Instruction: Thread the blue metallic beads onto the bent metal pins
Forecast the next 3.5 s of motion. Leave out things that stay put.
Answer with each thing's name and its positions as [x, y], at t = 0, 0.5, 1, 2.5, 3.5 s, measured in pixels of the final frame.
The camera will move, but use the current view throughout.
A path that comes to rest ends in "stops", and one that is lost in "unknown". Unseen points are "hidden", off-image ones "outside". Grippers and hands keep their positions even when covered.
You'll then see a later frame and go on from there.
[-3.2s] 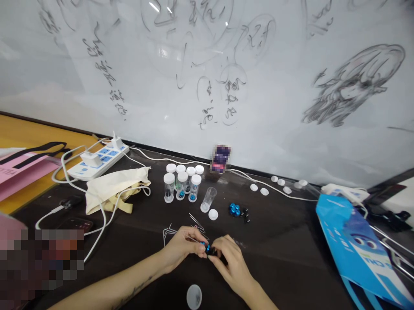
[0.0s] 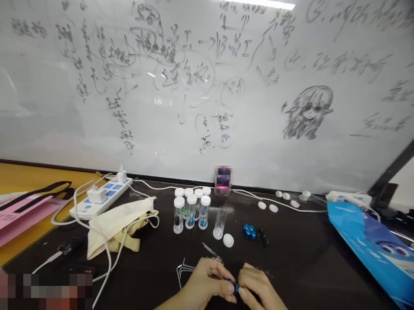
blue metallic bead with pin: [236, 288] [238, 293] [239, 299] [229, 280] [233, 288]

